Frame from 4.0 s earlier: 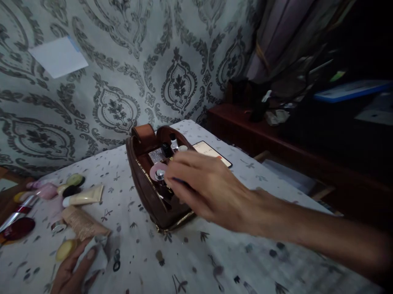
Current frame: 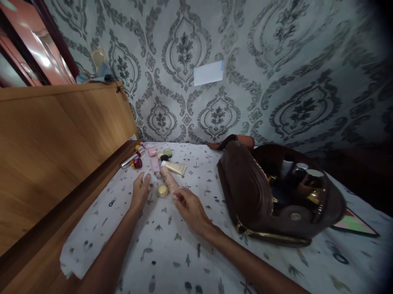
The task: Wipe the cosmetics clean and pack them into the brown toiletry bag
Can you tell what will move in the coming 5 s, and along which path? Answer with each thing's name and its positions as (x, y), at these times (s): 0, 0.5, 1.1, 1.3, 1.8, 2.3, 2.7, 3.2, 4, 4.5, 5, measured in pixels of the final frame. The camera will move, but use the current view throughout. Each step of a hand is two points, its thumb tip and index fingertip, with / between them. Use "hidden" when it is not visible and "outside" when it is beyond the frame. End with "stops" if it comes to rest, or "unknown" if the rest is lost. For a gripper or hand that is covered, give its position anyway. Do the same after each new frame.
white wipe: (147, 186) (165, 189) (166, 188) (167, 189) hidden hidden hidden (207, 211) (197, 206) stops
red jar with gold lid: (137, 163) (137, 163) (137, 163) (137, 163) (137, 163) (139, 166) (184, 199) (216, 218) (205, 212) (209, 214) (208, 213)
left hand: (152, 174)/(153, 178) (169, 191)/(166, 190) (170, 192)/(168, 190) (171, 191)/(168, 189) (138, 168)/(136, 156) (143, 170)/(140, 163) (186, 205)/(188, 189) (207, 204)/(211, 196) (208, 213)/(204, 196) (210, 215)/(207, 190) (211, 217)/(204, 189)
right hand: (177, 199)/(174, 199) (179, 200)/(175, 199) (175, 205)/(172, 193) (177, 204)/(172, 194) (177, 203)/(173, 195) (178, 203)/(174, 198) (192, 193)/(183, 188) (217, 195)/(205, 204) (214, 202)/(200, 204) (215, 209)/(207, 203) (219, 207)/(212, 205)

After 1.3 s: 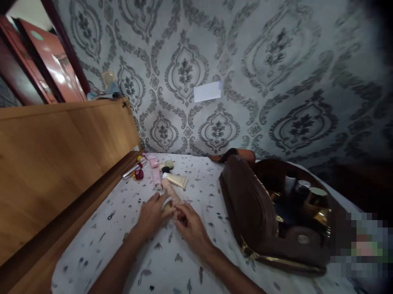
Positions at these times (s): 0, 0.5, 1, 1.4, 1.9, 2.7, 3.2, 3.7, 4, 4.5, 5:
white wipe: (167, 203) hidden hidden hidden (207, 229) (197, 223) (202, 222) (200, 222) (198, 218) (194, 220) (198, 219)
red jar with gold lid: (138, 174) (138, 174) (139, 177) (183, 215) (216, 237) (205, 229) (208, 231) (208, 231) (209, 227) stops
left hand: (170, 206)/(167, 203) (138, 180)/(137, 168) (143, 181)/(141, 175) (186, 222)/(188, 204) (207, 221)/(211, 212) (209, 231)/(205, 212) (211, 233)/(207, 205) (211, 236)/(204, 205) (211, 236)/(196, 203) (206, 231)/(203, 212) (204, 228)/(203, 207)
right hand: (176, 220)/(172, 208) (176, 219)/(172, 209) (178, 219)/(174, 213) (191, 208)/(183, 203) (218, 211)/(205, 221) (215, 219)/(200, 221) (216, 227)/(208, 220) (219, 225)/(212, 222) (219, 222)/(212, 219) (216, 226)/(205, 219) (217, 225)/(209, 223)

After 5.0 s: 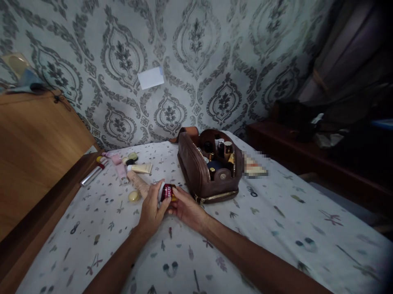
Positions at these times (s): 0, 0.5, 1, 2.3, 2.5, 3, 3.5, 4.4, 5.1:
white wipe: (161, 192) (161, 192) (155, 195) (168, 200) (169, 200) (170, 200) (171, 200) (171, 201) (168, 201)
red jar with gold lid: (168, 193) (168, 194) (165, 190) hidden hidden hidden (198, 141) (198, 143) hidden
left hand: (167, 196)/(164, 181) (171, 199)/(164, 180) (163, 199)/(159, 181) (172, 201)/(171, 194) (172, 203)/(173, 195) (174, 203)/(174, 196) (174, 203)/(174, 196) (175, 204)/(175, 196) (173, 201)/(175, 197)
right hand: (172, 189)/(169, 191) (174, 188)/(171, 190) (170, 190)/(166, 181) unknown

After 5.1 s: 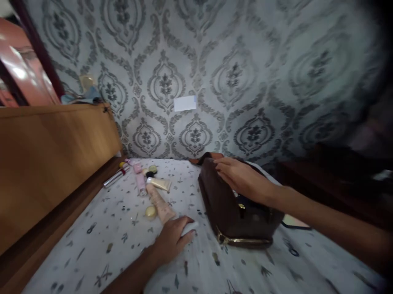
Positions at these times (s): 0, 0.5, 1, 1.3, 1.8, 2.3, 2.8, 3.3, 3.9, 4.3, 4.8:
white wipe: (187, 229) (166, 203) hidden hidden hidden (160, 207) (166, 217) (169, 225) (170, 227) (167, 229) (169, 236)
round pink jar: (138, 169) (138, 169) (138, 169) (138, 169) (133, 166) (168, 201) (179, 224) (181, 222) (182, 222) (180, 221) (179, 223)
left hand: (193, 231)/(195, 227) (168, 204)/(171, 202) (132, 173)/(129, 172) (139, 170)/(136, 163) (136, 170)/(133, 163) (168, 210)/(170, 192) (176, 212)/(178, 215) (185, 236)/(178, 209) (184, 232)/(178, 207) (178, 228)/(176, 211) (181, 234)/(177, 209)
right hand: (217, 172)/(213, 176) (169, 203)/(165, 198) (167, 201)/(163, 202) (167, 201)/(163, 202) (167, 201)/(163, 203) (174, 196)/(169, 195) (186, 212)/(175, 218) (186, 215)/(178, 219) (188, 218)/(182, 221) (178, 228)/(180, 215) (184, 225)/(183, 217)

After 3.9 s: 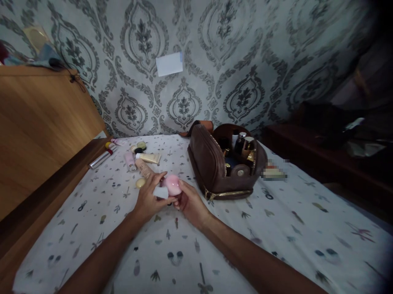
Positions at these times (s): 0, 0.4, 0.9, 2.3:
round pink jar: (173, 185) (170, 185) (169, 186) (224, 123)
right hand: (178, 180)/(173, 185) (168, 190)/(170, 180) (173, 186)/(173, 181) (226, 128)/(223, 115)

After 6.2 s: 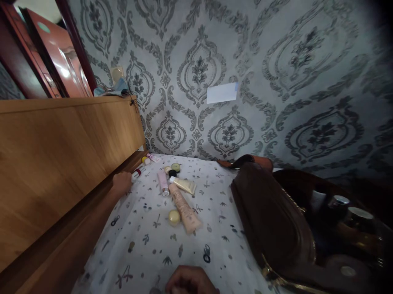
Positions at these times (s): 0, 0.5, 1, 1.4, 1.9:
white wipe: hidden hidden hidden (172, 199) (200, 262)
small green jar: (176, 168) (176, 168) (177, 164) (187, 194) (217, 242)
left hand: (133, 182)/(130, 179) (174, 168)/(168, 167) (183, 164)/(176, 164) (188, 197)/(186, 192) (212, 249)/(208, 231)

